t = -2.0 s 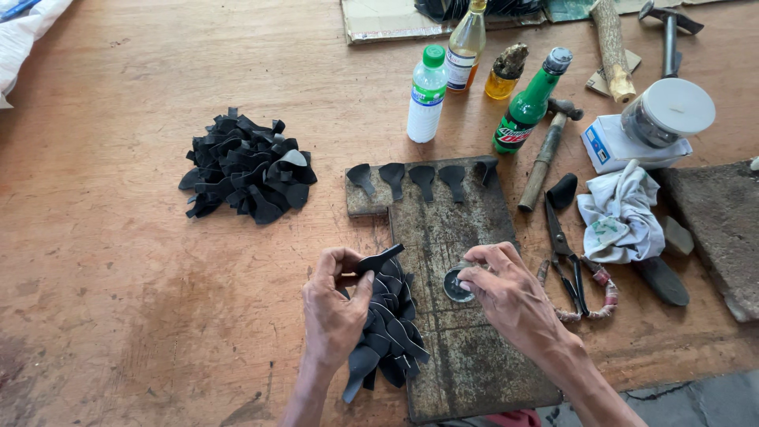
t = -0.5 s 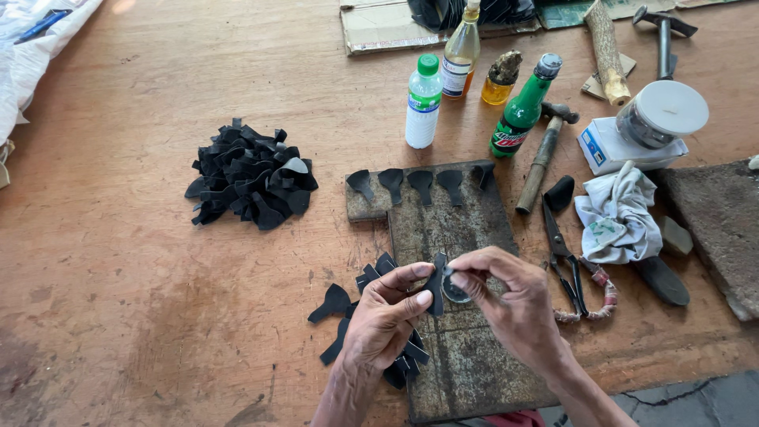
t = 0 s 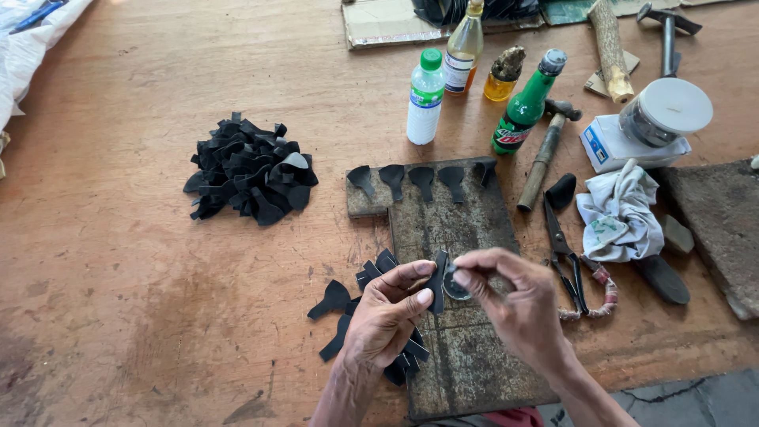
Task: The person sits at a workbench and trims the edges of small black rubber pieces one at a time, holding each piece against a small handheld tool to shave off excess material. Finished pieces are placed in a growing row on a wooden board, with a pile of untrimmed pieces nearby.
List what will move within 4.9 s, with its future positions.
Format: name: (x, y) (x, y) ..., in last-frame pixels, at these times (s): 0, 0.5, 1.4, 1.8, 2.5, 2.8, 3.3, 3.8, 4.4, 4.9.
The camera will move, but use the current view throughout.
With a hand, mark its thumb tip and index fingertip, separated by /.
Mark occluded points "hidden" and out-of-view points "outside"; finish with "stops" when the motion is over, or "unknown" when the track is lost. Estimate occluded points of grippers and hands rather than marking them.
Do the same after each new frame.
small grey handheld edge tool: (451, 269) (450, 269) (445, 292) (439, 304) (440, 279) (441, 276) (429, 297) (436, 282) (427, 298) (440, 268)
black paddle-shaped rubber piece: (436, 282) (435, 283) (425, 279) (422, 274) (420, 285) (420, 283) (413, 276) (418, 276) (412, 268) (422, 277)
left hand: (425, 294)/(429, 269) (425, 292)/(426, 268) (417, 284)/(414, 267) (413, 279)/(406, 261) (416, 284)/(416, 255) (415, 281)/(412, 265) (412, 275)/(402, 266) (413, 276)/(409, 263) (409, 273)/(406, 252) (417, 280)/(416, 271)
right hand: (460, 274)/(459, 266) (460, 281)/(458, 270) (451, 300)/(447, 291) (447, 309)/(443, 302) (448, 290)/(446, 279) (448, 287)/(447, 275) (437, 305)/(436, 295) (440, 290)/(441, 281) (433, 309)/(434, 297) (445, 276)/(446, 266)

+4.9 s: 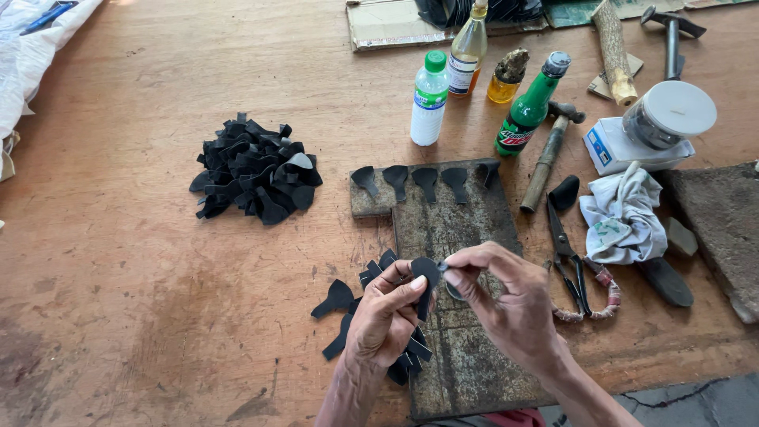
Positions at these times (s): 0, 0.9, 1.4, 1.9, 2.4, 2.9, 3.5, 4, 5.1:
small grey handheld edge tool: (442, 268) (435, 275) (438, 275) (427, 280) (427, 283) (427, 310) (456, 307) (455, 304) (466, 290)
black paddle-shaped rubber piece: (425, 278) (423, 272) (422, 272) (417, 266) (417, 265) (410, 261) (371, 236) (334, 190) (334, 190)
large heap of black rubber pieces: (255, 170) (255, 170) (255, 170) (255, 170) (255, 170) (255, 170) (255, 170) (255, 170) (259, 139)
left hand: (420, 281)/(418, 271) (416, 275)/(417, 267) (416, 277)/(418, 268) (413, 272)/(418, 264) (410, 272)/(412, 262) (404, 267)/(404, 256) (371, 252)/(362, 235) (332, 206)/(309, 188) (276, 176)/(197, 161)
right hand: (447, 276)/(449, 266) (442, 282)/(444, 272) (443, 283)/(447, 273) (434, 289)/(436, 277) (437, 293)/(435, 283) (436, 317)/(434, 308) (465, 318)/(462, 304) (465, 312)/(465, 299) (473, 302)/(467, 284)

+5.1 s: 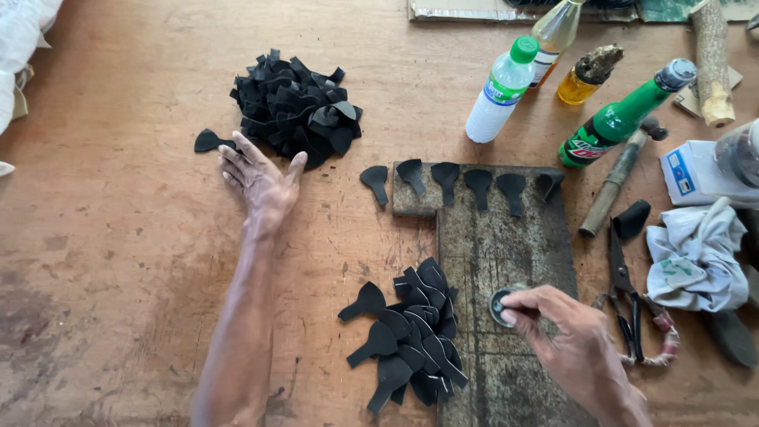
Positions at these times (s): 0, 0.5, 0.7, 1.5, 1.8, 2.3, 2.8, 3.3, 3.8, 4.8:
small grey handheld edge tool: (500, 307) (507, 301) (500, 295) (488, 303) (482, 301) (480, 304) (494, 300) (486, 300) (483, 307) (479, 316)
black paddle-shaped rubber piece: hidden hidden (416, 294) (400, 292) (403, 303) (403, 303) (454, 309) (468, 316) stops
left hand: (306, 150)/(223, 123) (426, 309)/(445, 291) (417, 306)/(424, 289) (403, 299)/(405, 279) (416, 309)/(416, 298) (423, 311)/(419, 299) (446, 314)/(449, 291) (458, 318)/(462, 294) (455, 316)/(459, 295) (451, 315)/(456, 295)
right hand: (506, 321)/(503, 302) (521, 306)/(509, 296) (508, 295)/(500, 290) (497, 307)/(492, 299) (487, 299)/(484, 295) (492, 302)/(486, 296) (501, 314)/(500, 298) (494, 312)/(493, 296) (492, 320)/(492, 306) (484, 327)/(484, 315)

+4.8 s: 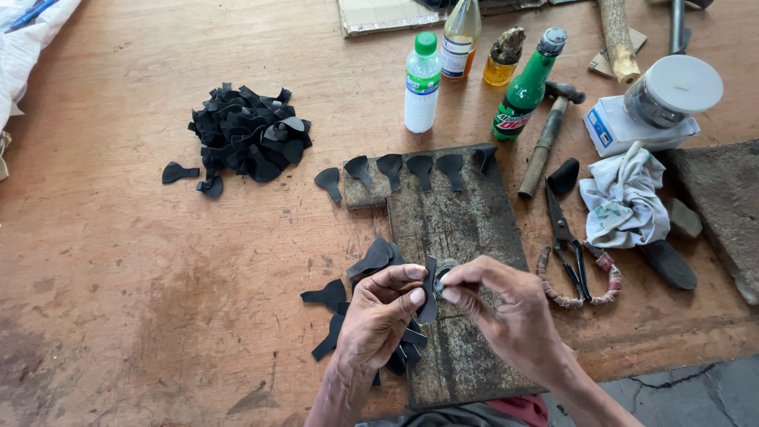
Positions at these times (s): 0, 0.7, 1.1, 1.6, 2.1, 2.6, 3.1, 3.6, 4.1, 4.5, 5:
small grey handheld edge tool: (439, 286) (439, 290) (440, 300) (444, 288) (438, 279) (443, 277) (439, 279) (434, 278) (427, 284) (443, 262) (430, 263)
black paddle-shaped rubber piece: (428, 291) (427, 288) (422, 279) (422, 282) (425, 292) (423, 287) (419, 281) (414, 271) (413, 262) (422, 274) (419, 272)
left hand: (417, 291)/(420, 273) (414, 290)/(416, 269) (411, 281)/(404, 264) (421, 286)/(408, 246) (422, 291)/(411, 251) (417, 285)/(407, 253) (413, 279)/(407, 252) (408, 270)/(402, 251) (408, 265)/(402, 244) (418, 277)/(417, 263) (413, 272)/(417, 264)
right hand: (446, 296)/(443, 284) (448, 301)/(446, 290) (446, 307)/(444, 299) (453, 301)/(451, 288) (448, 290)/(445, 277) (452, 289)/(451, 276) (448, 289)/(448, 278) (439, 292)/(442, 279) (434, 294)/(434, 282) (450, 274)/(449, 262) (439, 277)/(438, 265)

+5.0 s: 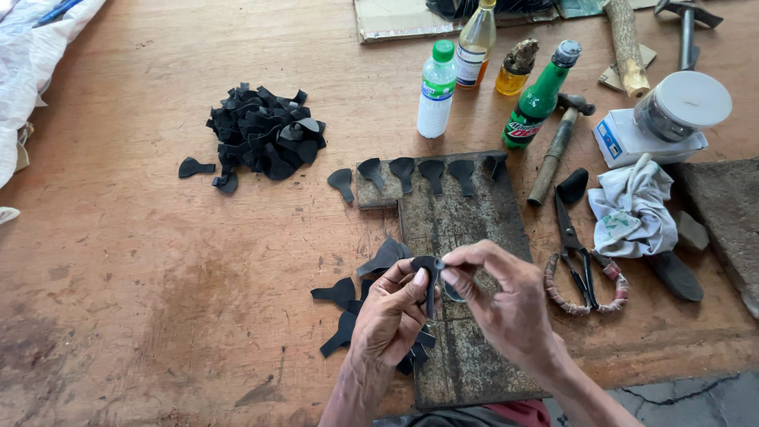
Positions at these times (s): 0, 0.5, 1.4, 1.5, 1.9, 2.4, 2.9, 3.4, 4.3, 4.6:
small grey handheld edge tool: (439, 264) (436, 281) (443, 274) (437, 282) (436, 299) (442, 309) (430, 307) (450, 299) (465, 282) (477, 285)
black paddle-shaped rubber piece: (427, 274) (426, 271) (428, 269) (427, 267) (423, 268) (424, 263) (419, 260) (343, 223) (314, 191) (314, 191)
left hand: (420, 274)/(424, 266) (416, 269)/(419, 263) (418, 267)/(420, 262) (418, 265)/(420, 260) (414, 267)/(413, 259) (415, 263)/(413, 257) (411, 259)/(409, 253) (337, 222)/(334, 209) unknown
right hand: (448, 278)/(447, 267) (443, 291)/(443, 277) (449, 284)/(452, 270) (444, 294)/(443, 282) (444, 306)/(443, 295) (449, 317)/(448, 305) (438, 312)/(437, 301) (459, 309)/(456, 294) (473, 293)/(471, 276) (483, 295)/(480, 275)

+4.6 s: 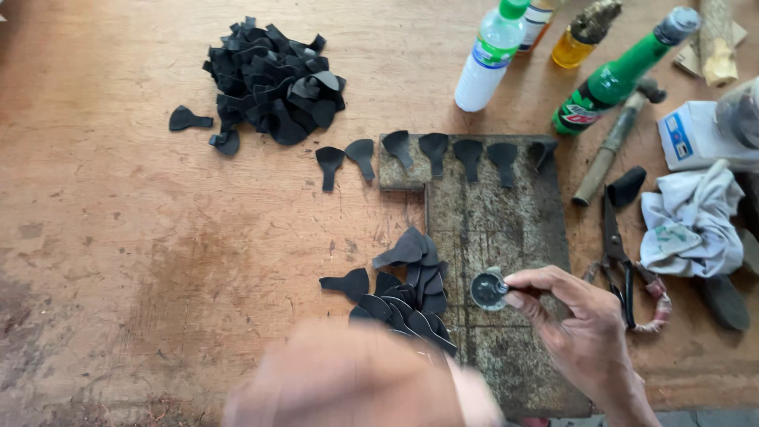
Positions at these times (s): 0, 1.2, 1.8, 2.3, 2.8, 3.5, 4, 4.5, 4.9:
small grey handheld edge tool: (502, 288) (488, 278) (479, 256) (480, 248) (467, 272) (466, 273) (462, 303) (457, 293) (470, 277)
black paddle-shaped rubber piece: hidden (398, 253) (449, 275) (455, 277) (452, 274) (454, 274) (447, 271) (440, 264) (443, 277)
right hand: (507, 300)/(507, 278) (496, 285)/(488, 270) (485, 272)/(485, 255) (487, 263)/(490, 249) (475, 281)/(478, 269) (474, 288)/(475, 277) (471, 311)/(469, 300) (465, 309)/(466, 294) (479, 290)/(481, 276)

